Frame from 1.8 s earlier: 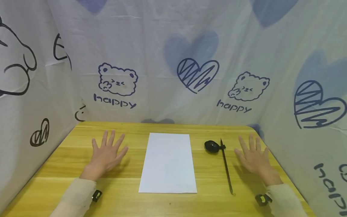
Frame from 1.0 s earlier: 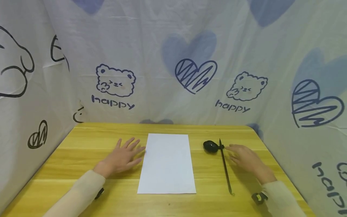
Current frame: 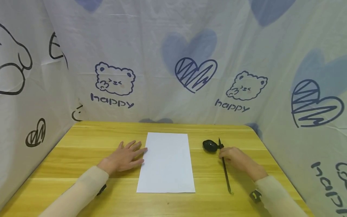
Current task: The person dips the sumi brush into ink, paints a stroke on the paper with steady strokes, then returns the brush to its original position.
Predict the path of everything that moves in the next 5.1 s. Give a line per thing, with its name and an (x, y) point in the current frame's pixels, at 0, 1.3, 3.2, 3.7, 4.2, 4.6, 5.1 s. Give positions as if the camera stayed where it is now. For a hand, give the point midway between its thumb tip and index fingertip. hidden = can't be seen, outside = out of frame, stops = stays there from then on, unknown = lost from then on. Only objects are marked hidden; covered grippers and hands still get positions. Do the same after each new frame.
black sumi brush: (225, 166) (223, 165) (219, 124) stops
right hand: (219, 155) (217, 157) (212, 125) (210, 126) (210, 128) (212, 126) (213, 126)

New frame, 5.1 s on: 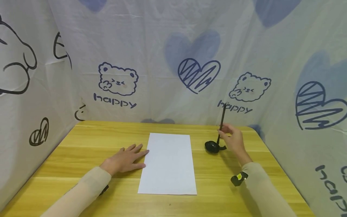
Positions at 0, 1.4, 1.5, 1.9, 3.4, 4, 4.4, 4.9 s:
black sumi brush: (221, 125) (218, 117) (217, 117) (210, 117) (183, 119) (168, 124) (162, 127) (159, 131)
right hand: (215, 127) (211, 120) (210, 119) (202, 119) (177, 122) (163, 127) (159, 130) (156, 133)

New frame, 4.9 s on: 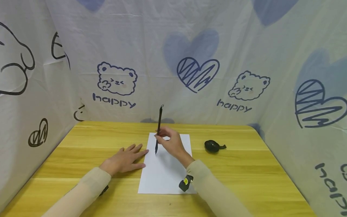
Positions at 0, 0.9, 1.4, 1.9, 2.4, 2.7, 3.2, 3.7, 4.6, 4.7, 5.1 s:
black sumi brush: (158, 131) (159, 133) (158, 133) (160, 132) (161, 132) (162, 132) (163, 132) (165, 131) (171, 131) (171, 131) (174, 131)
right hand: (155, 133) (155, 135) (155, 135) (156, 135) (158, 134) (159, 134) (160, 134) (162, 133) (167, 133) (168, 133) (171, 133)

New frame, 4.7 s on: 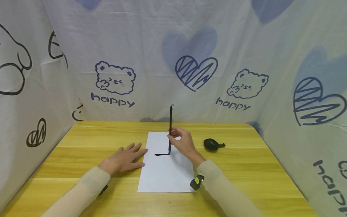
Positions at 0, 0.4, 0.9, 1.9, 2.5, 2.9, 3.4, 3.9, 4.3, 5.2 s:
black sumi brush: (170, 130) (173, 130) (175, 129) (177, 129) (175, 130) (175, 130) (174, 129) (173, 129) (171, 129) (190, 116)
right hand: (167, 132) (170, 132) (172, 132) (173, 131) (173, 133) (172, 133) (171, 132) (170, 131) (168, 131) (184, 121)

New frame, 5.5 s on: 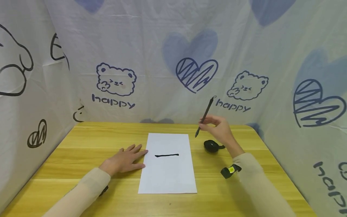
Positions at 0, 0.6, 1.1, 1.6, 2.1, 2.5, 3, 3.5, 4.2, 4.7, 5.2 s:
black sumi brush: (204, 118) (224, 128) (227, 137) (224, 143) (223, 152) (225, 157) (225, 162) (224, 164) stops
right hand: (197, 123) (215, 130) (220, 136) (220, 141) (218, 147) (219, 152) (220, 156) (218, 156) (217, 159) (218, 158) (219, 156)

